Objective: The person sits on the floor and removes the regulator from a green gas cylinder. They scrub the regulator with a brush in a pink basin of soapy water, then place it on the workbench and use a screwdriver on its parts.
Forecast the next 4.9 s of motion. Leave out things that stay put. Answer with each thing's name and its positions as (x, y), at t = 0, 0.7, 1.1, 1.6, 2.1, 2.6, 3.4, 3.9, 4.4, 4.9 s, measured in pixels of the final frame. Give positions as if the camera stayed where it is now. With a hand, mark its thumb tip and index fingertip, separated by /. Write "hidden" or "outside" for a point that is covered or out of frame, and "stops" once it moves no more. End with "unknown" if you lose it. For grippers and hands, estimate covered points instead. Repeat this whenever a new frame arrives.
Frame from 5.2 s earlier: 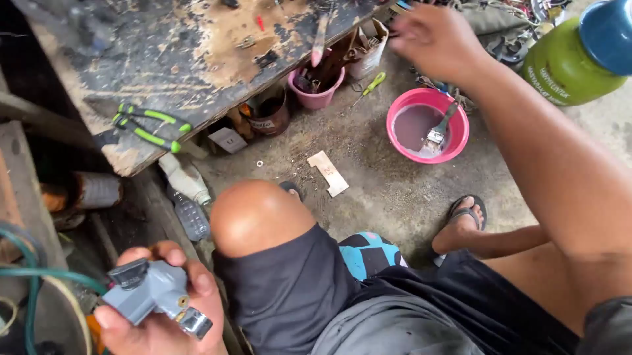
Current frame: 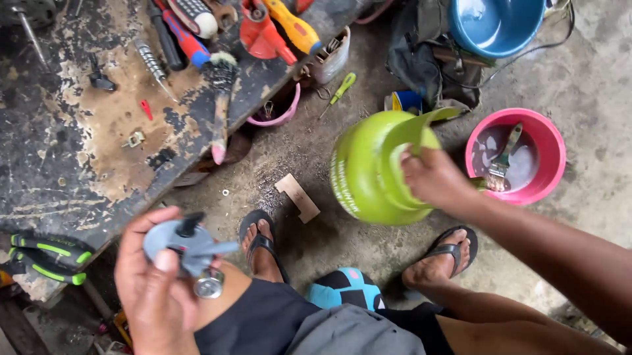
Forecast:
green gas cylinder: (383, 170) (338, 157) stops
grey gas regulator with gauge: (183, 248) (258, 220) (289, 208) (310, 167) (297, 167) (306, 148) (340, 162) (340, 159) stops
small red valve cap: hidden outside hidden hidden hidden (344, 140) hidden hidden hidden hidden
left hand: (171, 256)/(172, 215) (276, 222)/(270, 227) (303, 217)/(285, 188) (313, 155)/(304, 148) (296, 153)/(294, 145) (308, 149)/(301, 127) (344, 162)/(332, 169) (340, 148)/(336, 146) (335, 146)/(329, 132) (321, 164)/(327, 142)
right hand: (405, 166)/(404, 167) (300, 149)/(311, 153) (563, 156)/(570, 145) unknown

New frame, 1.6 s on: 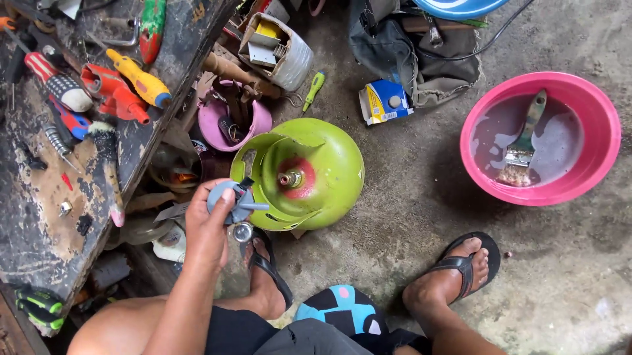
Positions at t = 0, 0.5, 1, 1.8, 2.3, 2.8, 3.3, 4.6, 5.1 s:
green gas cylinder: (300, 176) (300, 176) (300, 176) (300, 176) (300, 176) (300, 176) (300, 176) (294, 206) (302, 199)
grey gas regulator with gauge: (232, 202) (203, 211) (210, 189) (259, 195) (276, 184) (271, 184) (280, 183) (265, 211) (292, 211)
small red valve cap: hidden hidden (240, 177) hidden hidden hidden hidden (311, 226) (311, 226)
left hand: (228, 191)/(227, 182) (193, 198)/(201, 187) (206, 192)/(205, 167) (239, 203)/(258, 200) (272, 173)/(278, 168) (260, 175)/(256, 158) (250, 195)/(253, 170) (267, 197)/(251, 175) (288, 177)/(281, 174)

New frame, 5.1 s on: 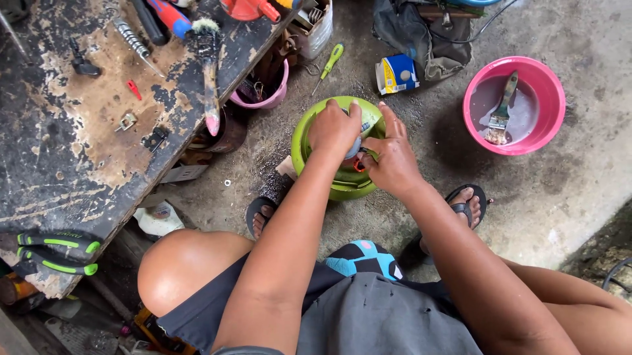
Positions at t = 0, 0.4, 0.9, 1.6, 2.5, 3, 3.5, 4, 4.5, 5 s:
grey gas regulator with gauge: (353, 146) (356, 139) (361, 130) (359, 141) (345, 139) (344, 139) (354, 132) (352, 130) (347, 134) (346, 140)
left hand: (359, 108)/(339, 112) (352, 102)/(343, 103) (354, 99)/(335, 87) (350, 98)/(346, 106) (313, 103)/(345, 110) (312, 105)/(340, 110) (360, 107)/(332, 93) (356, 119)/(332, 90) (349, 154)/(345, 137) (349, 153)/(342, 139)
right hand: (365, 156)/(361, 150) (363, 152)/(362, 148) (373, 147)/(372, 148) (361, 157)/(360, 151) (340, 155)/(373, 112) (338, 157)/(365, 114) (356, 155)/(362, 121) (355, 155)/(364, 121) (354, 155)/(357, 135) (353, 154)/(354, 132)

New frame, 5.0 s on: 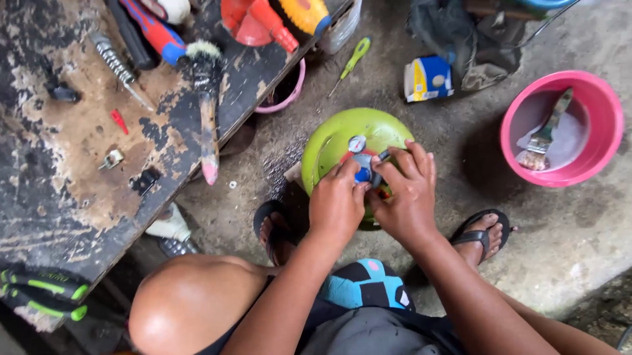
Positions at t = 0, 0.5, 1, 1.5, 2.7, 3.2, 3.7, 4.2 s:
green gas cylinder: (357, 166) (357, 162) (355, 164) (355, 169) (355, 161) (362, 150) (364, 141) (365, 137)
grey gas regulator with gauge: (363, 170) (364, 164) (363, 167) (363, 168) (362, 168) (363, 165) (366, 159) (366, 157)
left hand: (366, 184)/(359, 169) (369, 180)/(359, 166) (370, 182)/(360, 169) (370, 184)/(359, 166) (361, 167)/(344, 162) (355, 151)/(348, 156) (353, 142)/(352, 151) (348, 141)/(347, 140)
right hand: (370, 186)/(375, 164) (371, 188)/(374, 162) (371, 188)/(374, 163) (373, 188)/(374, 162) (367, 186)/(372, 152) (359, 187)/(373, 144) (358, 173)/(373, 143) (351, 171)/(375, 143)

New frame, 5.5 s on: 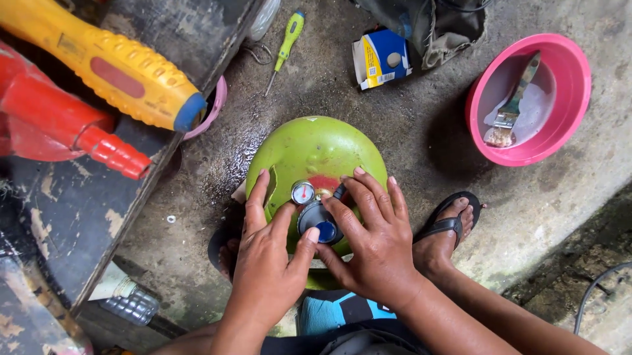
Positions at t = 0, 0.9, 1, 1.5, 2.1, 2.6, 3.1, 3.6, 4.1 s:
green gas cylinder: (316, 193) (314, 205) (314, 217) (310, 212) (316, 213) (317, 218) (321, 217) (321, 221) (321, 206)
grey gas regulator with gauge: (320, 223) (319, 227) (321, 238) hidden hidden hidden hidden hidden (342, 231)
left hand: (314, 230)/(304, 210) (314, 232)/(300, 212) (316, 231)/(299, 208) (353, 208)/(349, 187) (381, 212)/(356, 187) (378, 221)/(348, 191) (377, 206)/(348, 188) (384, 216)/(356, 189) (319, 229)/(352, 183)
right hand: (315, 240)/(325, 198) (313, 249)/(323, 212) (315, 252)/(326, 208) (355, 237)/(357, 217) (355, 222)/(357, 201) (361, 232)/(355, 212) (362, 233)/(356, 227) (358, 232)/(352, 209) (352, 223)/(343, 208)

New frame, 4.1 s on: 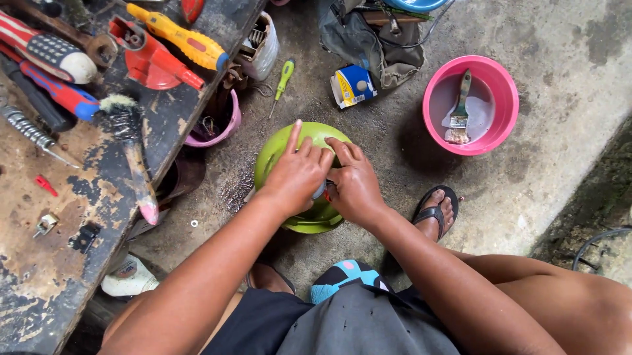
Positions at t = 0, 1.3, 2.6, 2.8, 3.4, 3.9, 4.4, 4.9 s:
grey gas regulator with gauge: (319, 188) (317, 187) (316, 182) (312, 182) (308, 182) stops
left hand: (305, 198)/(323, 154) (308, 199)/(322, 151) (317, 198)/(307, 154) (319, 208)/(304, 156) (306, 203)/(302, 154) (314, 130)/(305, 155) (296, 132)/(298, 154) (299, 182)/(301, 154)
right hand: (328, 187)/(320, 176) (332, 186)/(327, 179) (334, 181)/(325, 172) (333, 179)/(324, 166) (343, 177)/(332, 163) (329, 156)/(325, 155) (321, 166)/(316, 170) (320, 173)/(324, 180)

